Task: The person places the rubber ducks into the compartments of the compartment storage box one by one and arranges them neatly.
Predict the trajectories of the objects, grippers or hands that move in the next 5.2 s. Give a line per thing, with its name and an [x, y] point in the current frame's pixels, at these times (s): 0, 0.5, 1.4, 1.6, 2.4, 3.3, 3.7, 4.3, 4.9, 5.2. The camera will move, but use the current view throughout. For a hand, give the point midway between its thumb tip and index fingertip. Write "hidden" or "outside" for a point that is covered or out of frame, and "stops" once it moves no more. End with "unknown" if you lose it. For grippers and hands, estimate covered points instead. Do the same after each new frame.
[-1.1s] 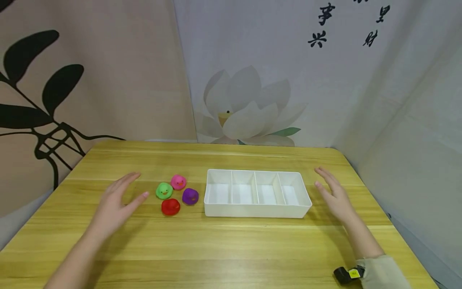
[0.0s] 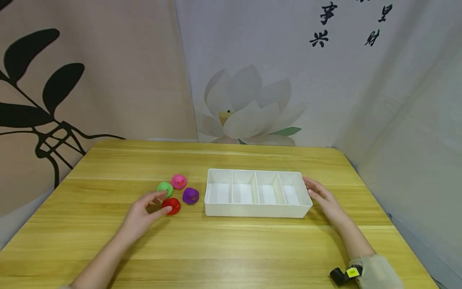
red rubber duck: [171, 206] [171, 207] [173, 208] [174, 205] [187, 194] [223, 188] [240, 187] [266, 183] [284, 184] [290, 183]
left hand: [166, 200] [168, 202] [171, 204] [172, 203] [185, 191] [221, 184] [237, 183] [263, 180] [282, 181] [287, 181]

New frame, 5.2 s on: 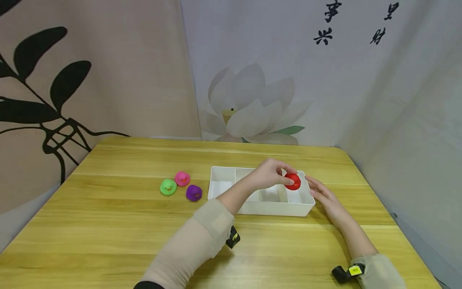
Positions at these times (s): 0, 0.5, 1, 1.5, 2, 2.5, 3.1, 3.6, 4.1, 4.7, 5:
red rubber duck: [292, 181] [293, 184] [293, 188] [293, 190] stops
left hand: [290, 179] [293, 181] [292, 185] [292, 187] [292, 191] [291, 191] [292, 185] [286, 183] [269, 182] [240, 185] [226, 188]

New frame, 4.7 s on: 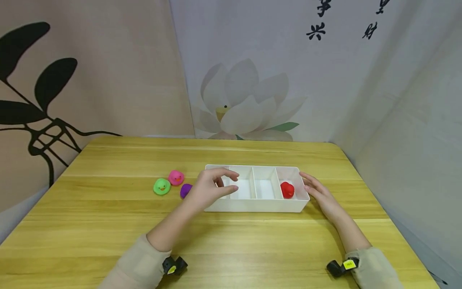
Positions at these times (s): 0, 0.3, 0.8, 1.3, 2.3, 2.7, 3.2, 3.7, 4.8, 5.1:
purple rubber duck: [186, 190] [186, 190] [186, 190] [186, 190] [188, 193] [188, 193] [188, 191] [189, 187] [219, 189] [228, 188]
left hand: [234, 183] [220, 187] [196, 187] [185, 187] [185, 189] [185, 189] [184, 188] [186, 184] [216, 190] [225, 188]

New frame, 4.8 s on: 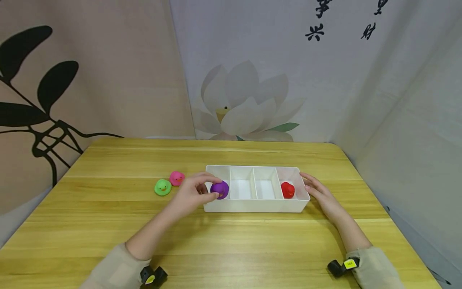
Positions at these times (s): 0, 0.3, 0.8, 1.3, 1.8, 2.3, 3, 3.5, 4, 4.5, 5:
purple rubber duck: [219, 189] [228, 188] [243, 182] [256, 180] [264, 180] [265, 182] [264, 185] [264, 188] stops
left hand: [216, 190] [225, 188] [239, 182] [253, 180] [261, 179] [263, 181] [262, 184] [262, 187] [261, 188] [262, 186] [262, 180]

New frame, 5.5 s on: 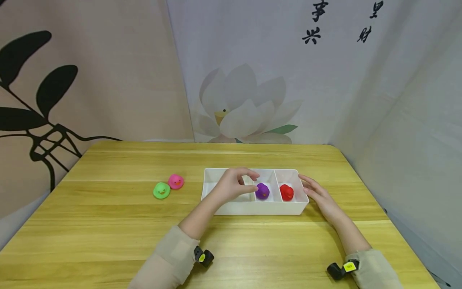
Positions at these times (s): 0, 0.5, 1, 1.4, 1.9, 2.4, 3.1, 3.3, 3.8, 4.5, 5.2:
green rubber duck: [162, 190] [162, 190] [162, 190] [162, 190] [162, 190] [162, 190] [162, 190] [161, 191] [161, 191] [162, 189] [172, 184]
left hand: [254, 183] [239, 183] [216, 186] [197, 186] [175, 185] [161, 183] [156, 186] [157, 187] [158, 188] [159, 185] [167, 182]

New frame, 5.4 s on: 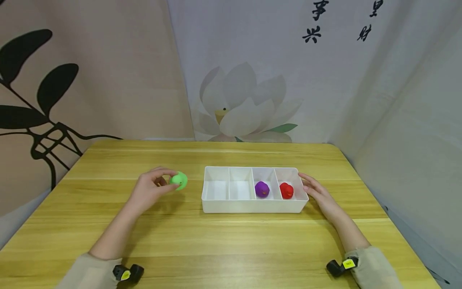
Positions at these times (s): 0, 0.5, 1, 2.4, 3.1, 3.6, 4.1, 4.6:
green rubber duck: [179, 181] [195, 179] [212, 179] [241, 180] [240, 185] [239, 188] stops
left hand: [175, 180] [190, 179] [208, 179] [238, 179] [237, 184] [237, 187] [237, 189] [237, 184]

